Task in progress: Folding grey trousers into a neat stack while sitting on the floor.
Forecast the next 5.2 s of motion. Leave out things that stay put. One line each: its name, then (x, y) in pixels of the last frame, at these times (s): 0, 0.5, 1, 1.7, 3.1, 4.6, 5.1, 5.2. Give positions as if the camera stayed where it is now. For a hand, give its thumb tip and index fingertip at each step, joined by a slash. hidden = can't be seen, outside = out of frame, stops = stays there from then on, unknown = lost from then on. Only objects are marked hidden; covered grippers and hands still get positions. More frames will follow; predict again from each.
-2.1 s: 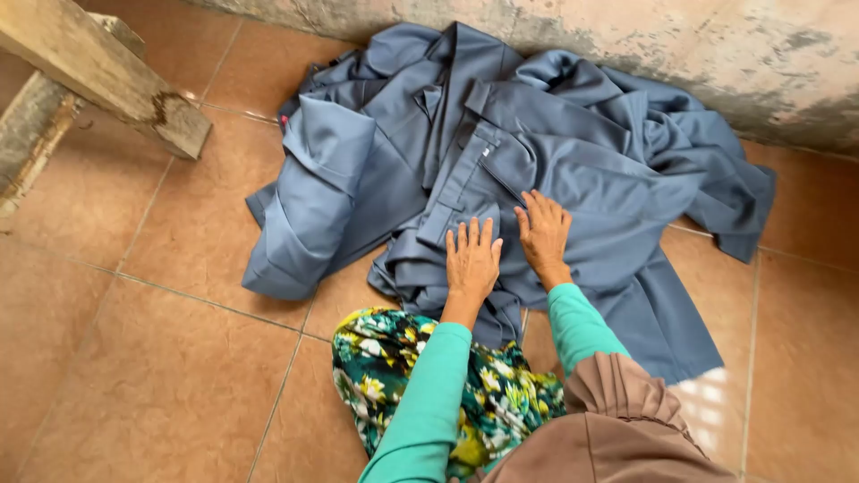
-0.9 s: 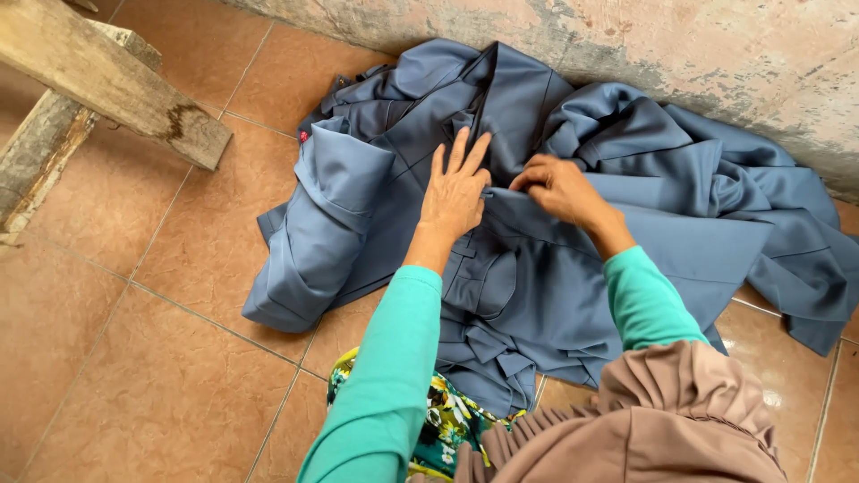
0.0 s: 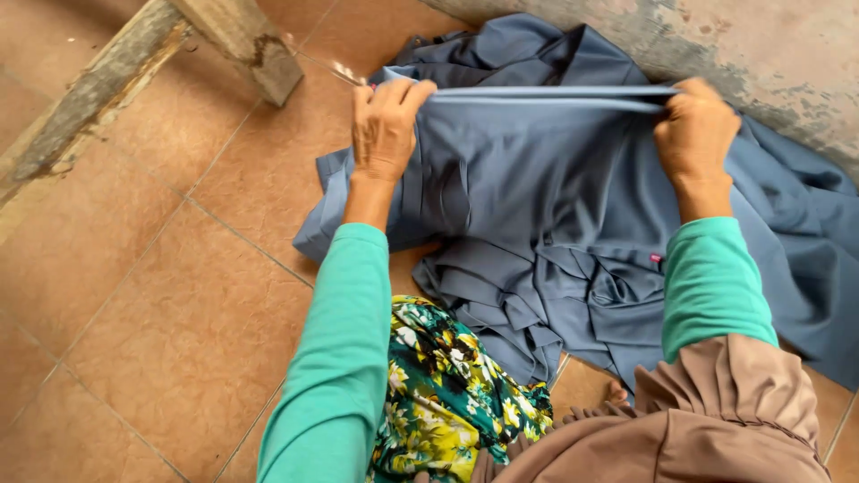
grey trousers: (564, 181) (521, 229) (405, 280) (233, 375) (150, 476) (145, 482) (164, 470) (170, 468)
left hand: (413, 101)/(430, 88) (344, 290)/(344, 293) (241, 379)/(242, 386) outside (191, 458)/(237, 434) (242, 481)/(224, 469) (252, 481)/outside (254, 482)/(255, 482)
right hand: (677, 111)/(668, 106) (508, 257)/(511, 264) (379, 278)/(384, 272) (256, 416)/(261, 411) (270, 431)/(275, 434) (319, 328)/(330, 304) (345, 333)/(350, 320) (348, 334)/(351, 313)

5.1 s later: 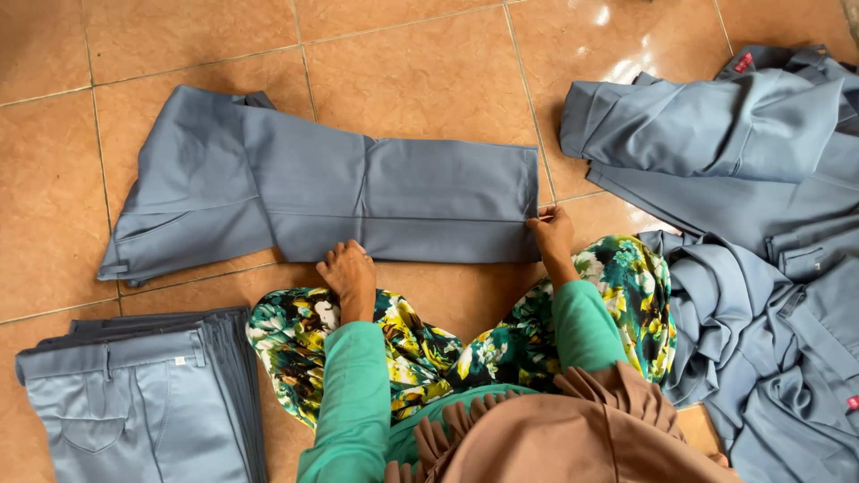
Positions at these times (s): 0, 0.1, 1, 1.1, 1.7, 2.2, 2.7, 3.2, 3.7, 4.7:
grey trousers: (329, 190) (330, 193) (314, 217) (319, 215) (329, 218) (327, 215) (325, 214) (327, 218) (328, 221) (357, 221)
left hand: (363, 258)/(360, 256) (361, 260)/(364, 261) (342, 213)/(316, 198) (346, 211)/(318, 197) (432, 207)/(428, 181) (380, 174)/(380, 173) (358, 162)/(361, 153) (422, 188)/(416, 164) (437, 202)/(430, 178) (454, 224)/(438, 204)
right hand: (528, 221)/(538, 215) (528, 224)/(541, 211) (522, 195)/(537, 193) (527, 195)/(544, 191) (464, 194)/(463, 169) (492, 179)/(496, 153) (493, 180)/(497, 154) (474, 187)/(475, 159) (461, 202)/(460, 175) (610, 180)/(613, 158)

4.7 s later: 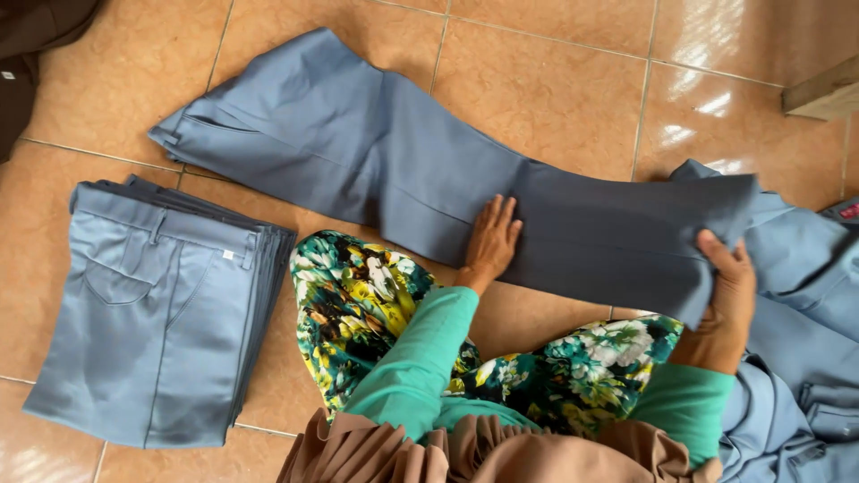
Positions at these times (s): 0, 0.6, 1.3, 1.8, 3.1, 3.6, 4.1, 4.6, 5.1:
grey trousers: (436, 181) (432, 177) (409, 176) (454, 195) (455, 197) (439, 204) (407, 204) (408, 179) (451, 188)
left hand: (519, 223)/(510, 200) (555, 212)/(557, 211) (418, 202)/(403, 189) (468, 231)/(446, 203) (462, 201)/(464, 176) (315, 152)/(318, 171) (314, 134)/(320, 154) (311, 128)/(265, 103) (330, 172)/(304, 165)
right hand: (706, 241)/(714, 223) (611, 182)/(642, 157) (561, 242)/(581, 231) (619, 249)/(640, 231) (557, 211)/(571, 191) (386, 95)/(410, 100) (387, 130)/(382, 122) (404, 102)/(402, 80) (405, 176)/(406, 155)

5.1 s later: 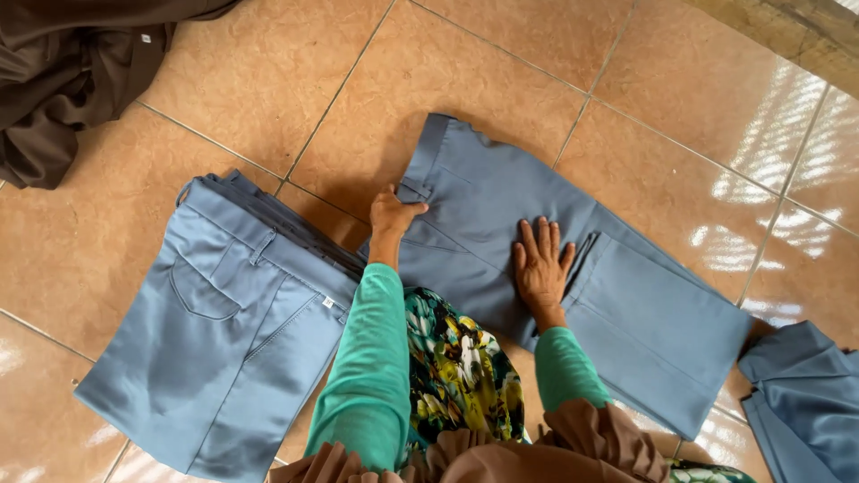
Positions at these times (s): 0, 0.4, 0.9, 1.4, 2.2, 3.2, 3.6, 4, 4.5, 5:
grey trousers: (557, 268) (584, 276) (589, 282) (580, 283) (565, 266) (581, 264) (682, 318) (600, 276) (591, 271) (604, 268)
left hand: (424, 207)/(397, 190) (505, 238)/(506, 241) (460, 218)/(433, 202) (420, 197)/(402, 194) (415, 232)/(387, 201) (566, 325)/(584, 298) (646, 358)/(652, 333) (533, 234)/(510, 249) (508, 248)/(495, 232) (562, 272)/(570, 245)
right hand: (518, 247)/(523, 223) (528, 218)/(552, 201) (557, 231)/(564, 209) (580, 203)/(598, 176) (472, 286)/(465, 267) (803, 394)/(801, 364) (847, 400)/outside (577, 283)/(598, 254) (638, 344)/(648, 327) (665, 338)/(687, 321)

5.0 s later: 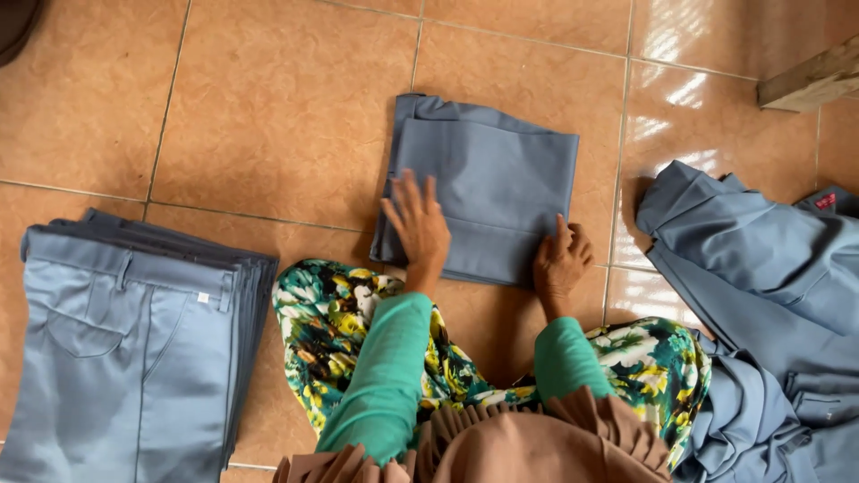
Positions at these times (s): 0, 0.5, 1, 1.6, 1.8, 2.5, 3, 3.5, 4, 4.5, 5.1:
grey trousers: (481, 190) (475, 187) (475, 187) (475, 187) (475, 187) (467, 205) (398, 239) (467, 187) (483, 203) (489, 207) (489, 207)
left hand: (435, 204)/(429, 177) (428, 188)/(414, 164) (474, 148)/(472, 124) (482, 198)/(481, 171) (421, 199)/(412, 173) (421, 222)/(400, 227) (395, 218)/(374, 210) (486, 269)/(484, 294) (384, 241)/(367, 225) (485, 233)/(477, 199) (482, 217)/(468, 180)
right hand: (548, 236)/(558, 213) (546, 204)/(564, 186) (527, 151)/(541, 129) (505, 196)/(518, 172) (527, 209)/(541, 185) (498, 293)/(509, 245) (483, 302)/(476, 300) (521, 263)/(522, 251) (542, 279)/(544, 270) (493, 202)/(499, 169) (473, 157)/(469, 147)

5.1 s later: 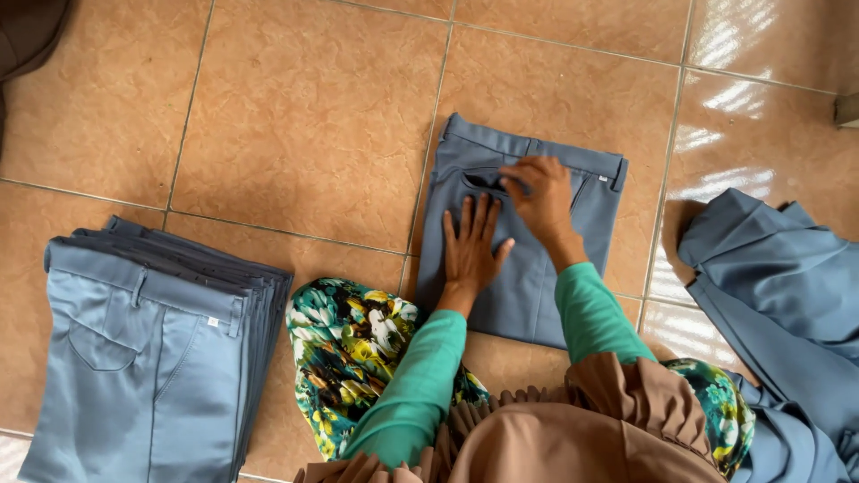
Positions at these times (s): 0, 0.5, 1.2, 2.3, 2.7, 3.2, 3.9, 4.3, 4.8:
grey trousers: (517, 235) (517, 235) (517, 235) (508, 233) (508, 247) (510, 277) (266, 225) (177, 360) (183, 355)
left hand: (511, 241)/(497, 202) (483, 195)/(469, 164) (522, 235)/(524, 203) (543, 350)/(537, 356) (564, 344)/(531, 340) (528, 386)/(512, 376) (184, 389)/(196, 362) (216, 464)/(202, 454) (227, 447)/(187, 464)
right hand: (504, 182)/(499, 172) (569, 194)/(576, 170) (534, 229)/(548, 200) (580, 324)/(590, 317) (580, 339)/(585, 338) (599, 260)/(607, 255) (327, 135)/(335, 105) (244, 315)/(261, 274) (262, 311)/(268, 275)

